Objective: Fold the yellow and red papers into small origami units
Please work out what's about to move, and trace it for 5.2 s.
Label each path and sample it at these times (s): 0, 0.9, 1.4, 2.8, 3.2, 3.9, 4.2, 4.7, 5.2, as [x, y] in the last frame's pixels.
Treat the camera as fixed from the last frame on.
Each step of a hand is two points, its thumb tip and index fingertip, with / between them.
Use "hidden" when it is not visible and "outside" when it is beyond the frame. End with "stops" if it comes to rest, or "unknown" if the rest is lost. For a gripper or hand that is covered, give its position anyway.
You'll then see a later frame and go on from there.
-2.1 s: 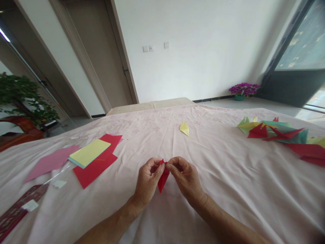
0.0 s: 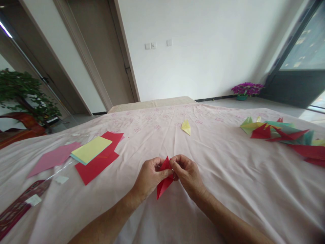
red folded origami paper: [165, 179] [164, 179] [165, 182] [160, 167] [161, 163] [166, 166] [166, 168] [169, 168] [172, 168]
left hand: [174, 169]/[171, 168] [173, 168]/[171, 173] [172, 175]/[170, 177] [165, 159]/[163, 163] [166, 158]/[165, 160] [167, 160]/[169, 161] [169, 160]/[170, 164] [174, 167]/[172, 170] [177, 173]/[175, 175]
right hand: [170, 160]/[173, 166] [169, 161]/[171, 167] [169, 162]/[172, 167] [167, 173]/[163, 172] [168, 167]/[168, 170] [171, 163]/[173, 165] [170, 161]/[172, 160] [173, 160]/[174, 167] [177, 156]/[176, 163]

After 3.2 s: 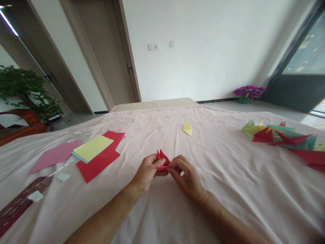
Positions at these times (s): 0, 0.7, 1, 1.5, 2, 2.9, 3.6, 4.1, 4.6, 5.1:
red folded origami paper: [162, 163] [167, 166] [168, 168] [171, 169] [174, 169] [166, 159] [166, 160] [166, 162] [172, 165] [168, 163]
left hand: [167, 159]/[167, 161] [169, 160]/[171, 161] [171, 161]/[172, 165] [176, 168]/[173, 171] [179, 174]/[177, 176] [162, 159]/[168, 176] [162, 159]/[163, 166] [163, 159]/[164, 163] [168, 165]/[169, 163] [162, 161]/[164, 156]
right hand: [170, 168]/[169, 171] [173, 164]/[175, 166] [172, 162]/[173, 161] [175, 161]/[175, 167] [178, 157]/[178, 164] [168, 165]/[170, 172] [170, 165]/[170, 172] [170, 166]/[168, 170] [177, 160]/[177, 167] [169, 170]/[168, 159]

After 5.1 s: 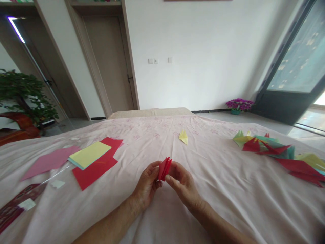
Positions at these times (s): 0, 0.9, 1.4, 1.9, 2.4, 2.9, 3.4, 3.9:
red folded origami paper: [165, 169] [167, 173] [164, 171] [167, 175] [169, 179] stops
left hand: [160, 167]/[161, 163] [162, 172]/[162, 163] [167, 179]/[164, 162] [164, 178]/[163, 168] [161, 182]/[163, 177] [162, 181]/[163, 179] stops
right hand: [166, 175]/[165, 165] [171, 181]/[166, 168] [169, 177]/[167, 166] [170, 179]/[166, 165] stops

